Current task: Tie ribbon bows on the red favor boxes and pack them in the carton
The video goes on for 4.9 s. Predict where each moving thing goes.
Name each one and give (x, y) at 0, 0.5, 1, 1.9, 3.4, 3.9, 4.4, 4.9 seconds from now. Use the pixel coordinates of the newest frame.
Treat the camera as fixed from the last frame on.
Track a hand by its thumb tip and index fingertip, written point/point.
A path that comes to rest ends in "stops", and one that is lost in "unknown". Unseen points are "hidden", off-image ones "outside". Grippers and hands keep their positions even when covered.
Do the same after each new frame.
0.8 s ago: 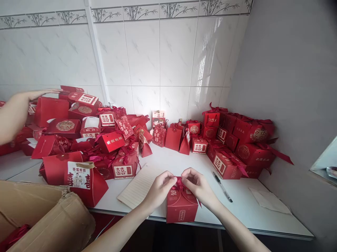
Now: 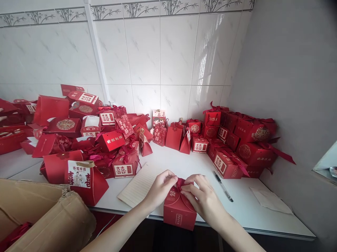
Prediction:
red favor box with satin ribbon: (181, 205) (180, 204) (181, 204) (180, 202) (176, 203) (175, 195) (178, 195) (178, 198)
left hand: (178, 177)/(177, 182) (169, 179)/(167, 187) (171, 190)/(168, 197) (169, 197)/(165, 200) (169, 191)/(169, 182) (162, 178)/(163, 175) (172, 189)/(178, 184) (171, 184)/(181, 185)
right hand: (186, 188)/(181, 190) (196, 196)/(192, 200) (202, 196)/(194, 203) (195, 185)/(194, 191) (201, 182)/(198, 190) (194, 202)/(194, 222) (173, 208)/(168, 227) (181, 216)/(178, 236)

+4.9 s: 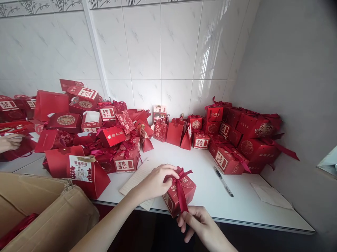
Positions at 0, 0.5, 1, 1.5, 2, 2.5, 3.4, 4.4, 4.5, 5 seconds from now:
left hand: (172, 179)/(181, 181) (178, 183)/(177, 181) (177, 183)/(178, 183) (176, 182)/(178, 183) (177, 182)/(178, 183) (177, 181)/(179, 182) (167, 178)/(162, 189) (165, 175)/(160, 185) (165, 174)/(162, 180) (177, 180)/(180, 183)
right hand: (181, 210)/(178, 228) (180, 213)/(176, 233) (195, 190)/(195, 202) (198, 182)/(196, 187) (213, 199)/(208, 204) (208, 187)/(203, 185) (184, 170)/(189, 179) (173, 204)/(166, 194) (177, 202)/(168, 199) (179, 205)/(170, 204)

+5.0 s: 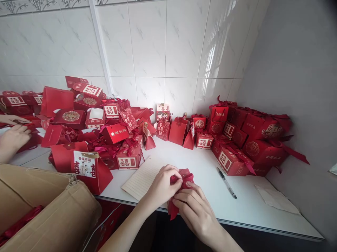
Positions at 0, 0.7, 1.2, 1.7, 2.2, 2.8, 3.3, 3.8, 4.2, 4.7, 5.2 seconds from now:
left hand: (180, 179)/(183, 182) (180, 180)/(183, 182) (180, 180)/(183, 182) (180, 180)/(182, 182) (180, 180)/(183, 182) (182, 179)/(184, 180) (174, 173)/(169, 184) (172, 174)/(167, 182) (170, 175)/(167, 183) (170, 174)/(171, 176) (182, 181)/(185, 182)
right hand: (182, 204)/(173, 203) (188, 218)/(183, 212) (194, 199)/(202, 217) (203, 205)/(211, 219) (181, 207)/(174, 208) (195, 185)/(192, 186) (183, 173)/(190, 181) (186, 173)/(193, 183) (189, 174)/(198, 184) (170, 211)/(168, 198) (178, 212)/(173, 213)

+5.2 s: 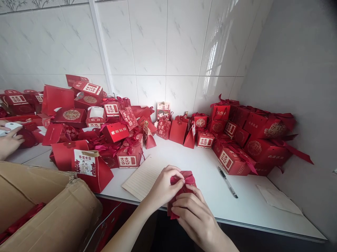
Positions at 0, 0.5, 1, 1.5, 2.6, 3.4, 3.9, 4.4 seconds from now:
red favor box with satin ribbon: (182, 192) (183, 193) (182, 193) (182, 194) (187, 195) (189, 191) (197, 197) (196, 199)
left hand: (182, 180)/(185, 181) (183, 181)/(184, 182) (167, 167)/(163, 180) (172, 175)/(165, 185) (175, 197)/(177, 175) (177, 181)/(175, 184) (195, 225)/(209, 246) (179, 208)/(183, 220)
right hand: (178, 212)/(172, 212) (194, 207)/(190, 212) (190, 175)/(193, 183) (191, 177)/(194, 185) (200, 200)/(190, 168) (195, 206)/(203, 171) (207, 203)/(230, 182) (202, 208)/(222, 180)

